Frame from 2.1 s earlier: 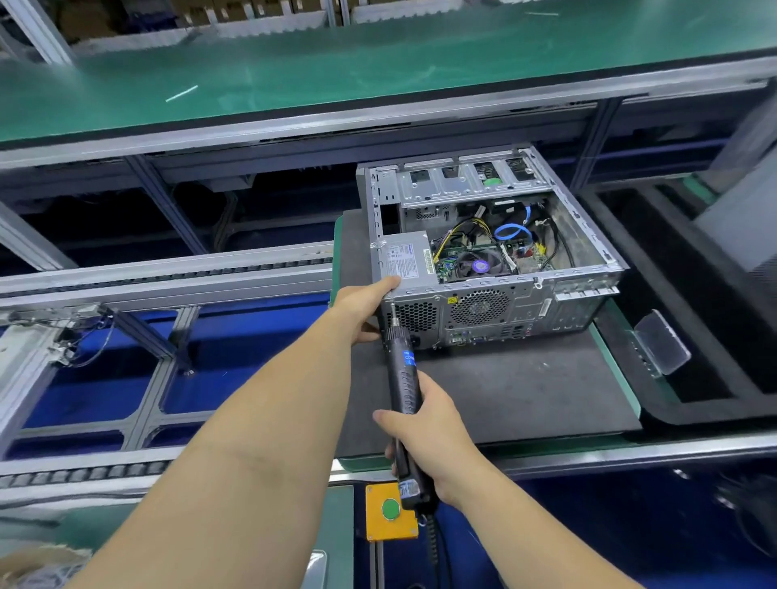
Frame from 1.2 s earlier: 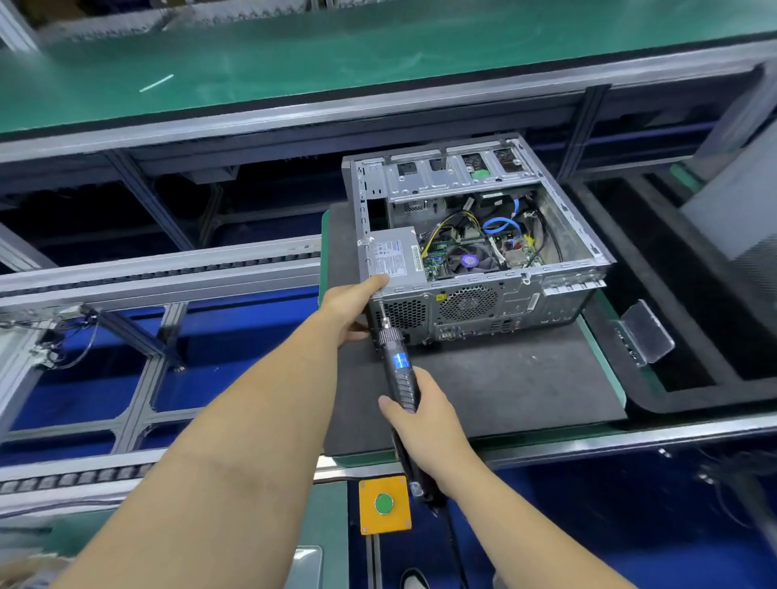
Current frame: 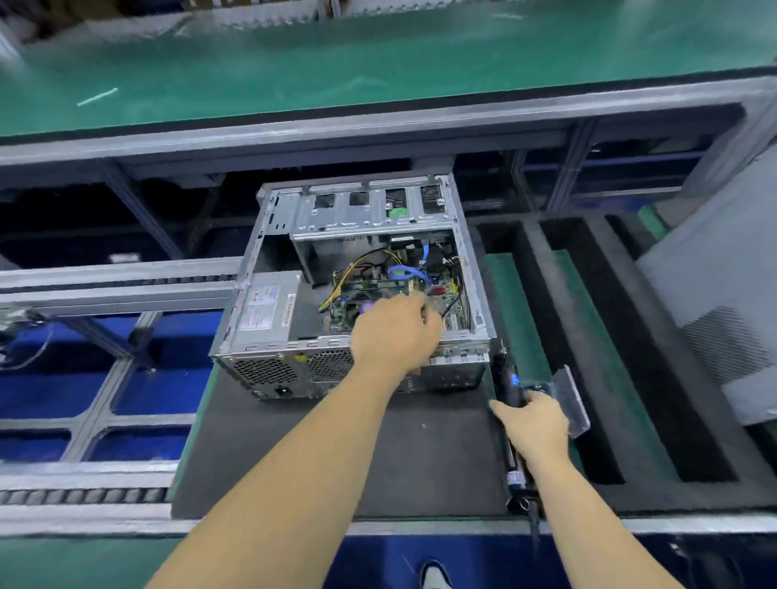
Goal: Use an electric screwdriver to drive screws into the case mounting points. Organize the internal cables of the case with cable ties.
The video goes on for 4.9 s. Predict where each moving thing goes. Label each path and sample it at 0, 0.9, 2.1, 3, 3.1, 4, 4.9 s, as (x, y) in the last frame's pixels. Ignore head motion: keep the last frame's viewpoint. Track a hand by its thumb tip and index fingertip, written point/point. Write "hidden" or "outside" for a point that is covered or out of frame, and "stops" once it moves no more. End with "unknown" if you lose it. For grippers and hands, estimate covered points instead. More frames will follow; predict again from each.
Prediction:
open metal computer case: (358, 289) (354, 287) (283, 300) (311, 287) (315, 290) (313, 310) (320, 301)
left hand: (426, 307)/(418, 322) (423, 310)/(407, 345) (418, 298)/(386, 260) (386, 359)/(389, 306) (362, 351)/(365, 305) (365, 319)/(345, 278) (477, 306)/(470, 287)
right hand: (491, 403)/(505, 411) (463, 286)/(464, 274) (425, 213)/(435, 205) (438, 263)/(460, 263) (439, 280)/(461, 284) (431, 299)/(462, 307) (542, 408)/(532, 395)

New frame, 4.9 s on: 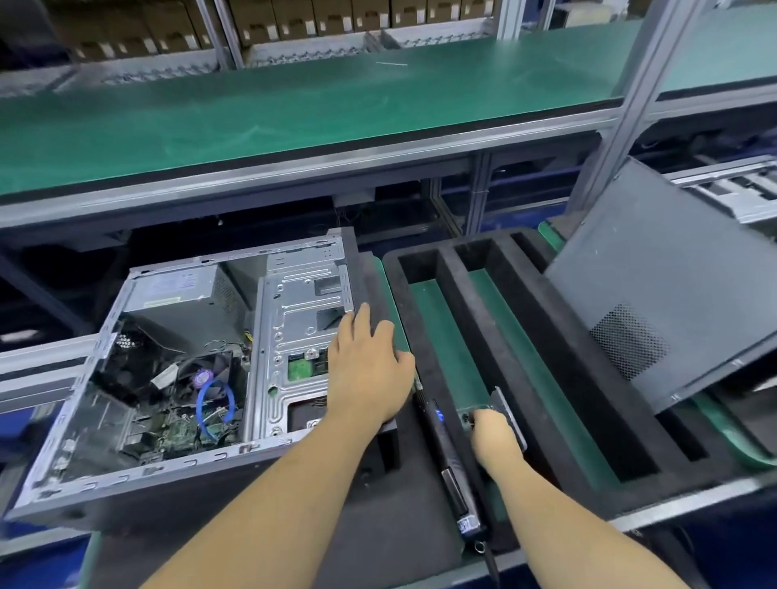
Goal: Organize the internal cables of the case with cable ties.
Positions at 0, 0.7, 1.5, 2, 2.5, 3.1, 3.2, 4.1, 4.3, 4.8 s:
right hand: (483, 433)/(472, 421) (492, 434)/(479, 424) (472, 423)/(469, 421) (494, 400)/(472, 400) (479, 418)/(474, 404) (482, 417)/(474, 421) (485, 413)/(477, 424) (480, 426)/(474, 409) (482, 413)/(472, 412) (480, 428)/(475, 422)

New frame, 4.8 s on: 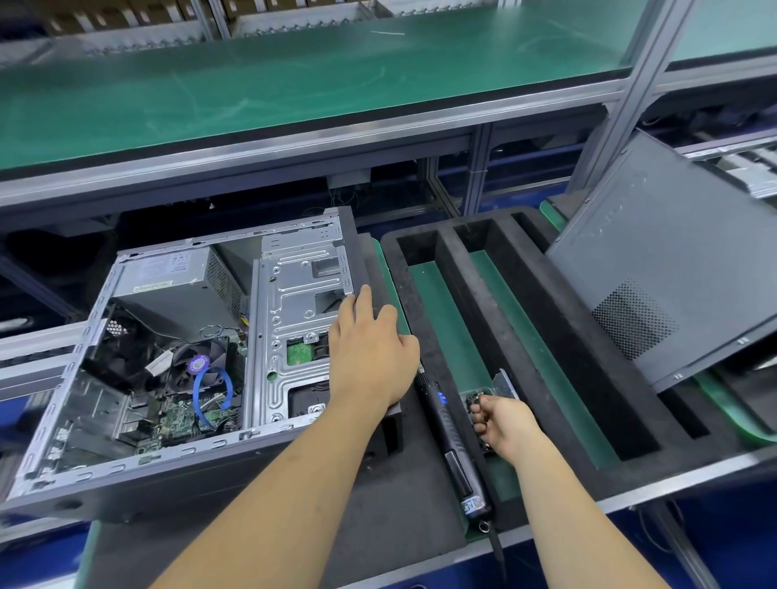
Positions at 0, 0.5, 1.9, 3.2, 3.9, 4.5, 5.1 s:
black electric screwdriver: (453, 444) (453, 444) hidden (458, 414) (349, 375) (349, 346) (363, 316)
open metal computer case: (216, 361) (216, 361) (244, 363) (245, 372) stops
few small screws: (483, 393) (482, 375) hidden hidden hidden hidden hidden
left hand: (397, 333)/(392, 321) (402, 323)/(395, 308) (229, 364)/(241, 380) (187, 362)/(213, 349) (345, 319)/(340, 345) (268, 319)/(299, 364) (227, 314)/(238, 326)
right hand: (482, 410)/(477, 404) (490, 366)/(473, 357) (358, 322)/(389, 313) (437, 390)/(438, 386) (333, 404)/(344, 463) (325, 345)/(348, 331) (354, 304)/(359, 295)

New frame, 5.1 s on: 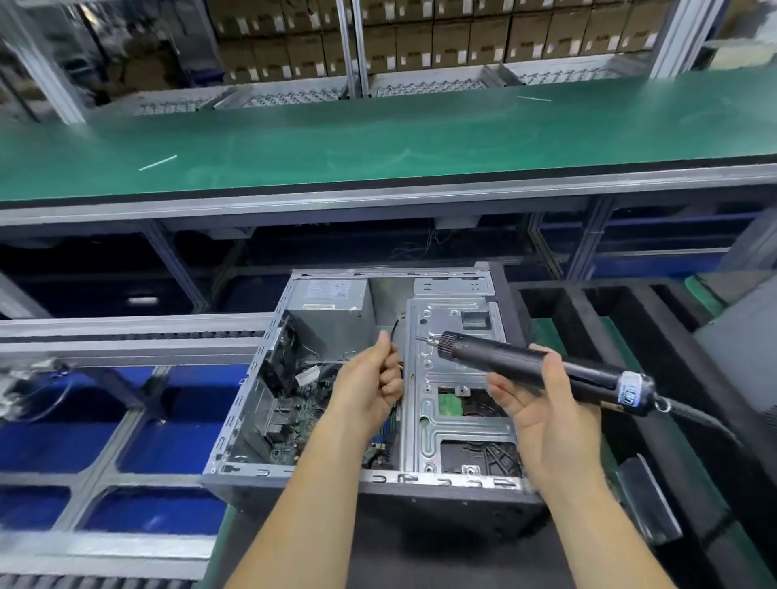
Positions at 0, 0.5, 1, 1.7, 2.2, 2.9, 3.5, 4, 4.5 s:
black electric screwdriver: (540, 369) (529, 373) (532, 375) (541, 374) (547, 380) (530, 355) (536, 351) (518, 349) (518, 344)
left hand: (389, 338)/(397, 351) (400, 363)/(410, 351) (403, 363)/(407, 355) (405, 360)/(412, 357) (382, 365)/(397, 364) (398, 373)/(402, 399) (400, 368)/(404, 394) (396, 366)/(401, 389) (397, 369)/(397, 392)
right hand: (543, 358)/(535, 348) (535, 361)/(518, 355) (546, 362)/(528, 359) (547, 362)/(541, 356) (541, 368)/(533, 363) (499, 337)/(504, 346) (499, 333)/(506, 351) (482, 332)/(494, 347) (481, 328)/(494, 345)

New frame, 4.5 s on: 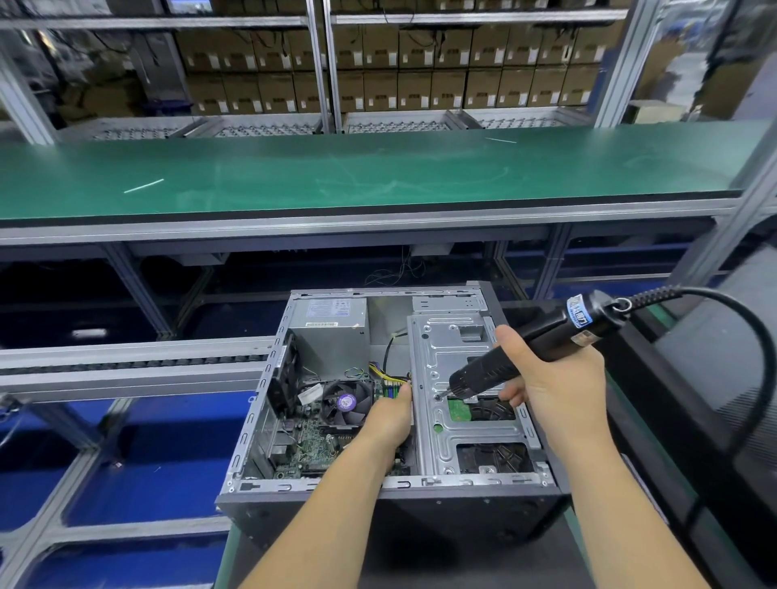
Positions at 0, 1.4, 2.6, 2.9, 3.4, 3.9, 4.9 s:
black electric screwdriver: (532, 345) (459, 307) (580, 321) (611, 342) (620, 344) (626, 344) (617, 345)
few small screws: hidden hidden hidden hidden (440, 393) (453, 367) (457, 368)
left hand: (401, 383)/(399, 407) (417, 381)/(411, 411) (412, 378)/(418, 360) (429, 366)/(440, 367) (451, 388)/(466, 377) (452, 368)/(461, 367) (458, 369)/(462, 374)
right hand: (501, 331)/(507, 349) (427, 301)/(450, 316) (557, 288)/(552, 321) (603, 308)/(590, 330) (615, 314)/(599, 341) (624, 313)/(603, 338) (610, 319)/(591, 340)

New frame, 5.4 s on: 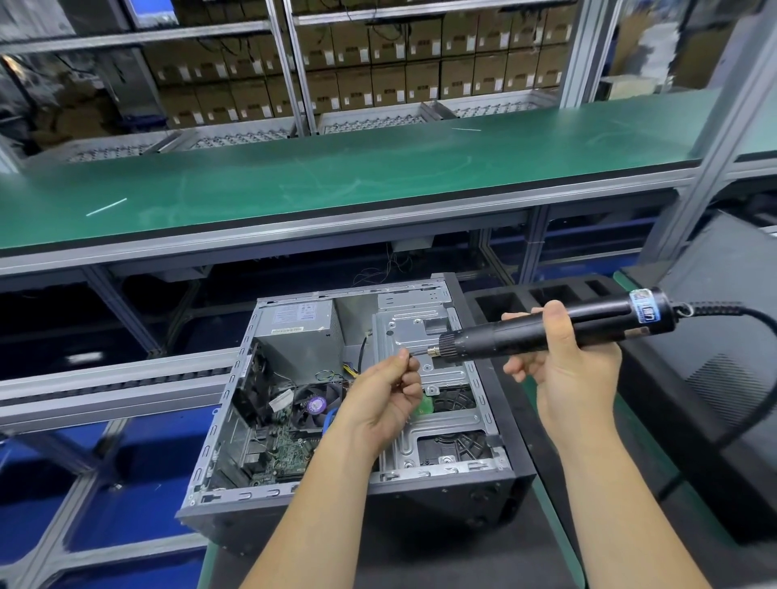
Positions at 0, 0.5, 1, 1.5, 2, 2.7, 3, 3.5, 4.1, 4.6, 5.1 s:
black electric screwdriver: (552, 329) (556, 326) (531, 320) (513, 330) (445, 310) (435, 309) (450, 310) (446, 305) (545, 347) (529, 336) (529, 336)
few small screws: (409, 356) (417, 357) hidden hidden hidden hidden hidden hidden (361, 369) (384, 356) (391, 359)
left hand: (411, 357)/(414, 360) (414, 358)/(418, 361) (365, 374)/(360, 404) (379, 374)/(373, 414) (376, 380)/(377, 401) (378, 377)/(372, 406) (381, 375)/(377, 419) (380, 374)/(376, 417) (368, 383)/(372, 356) (382, 358)/(392, 359) (393, 370)/(396, 362)
right hand: (552, 302)/(529, 325) (551, 298)/(542, 322) (501, 299)/(505, 319) (484, 309)/(492, 332) (408, 312)/(435, 320) (403, 311)/(421, 310) (412, 308)/(435, 311) (413, 301)/(434, 311) (520, 323)/(519, 340) (528, 303)/(515, 331) (528, 303)/(515, 329)

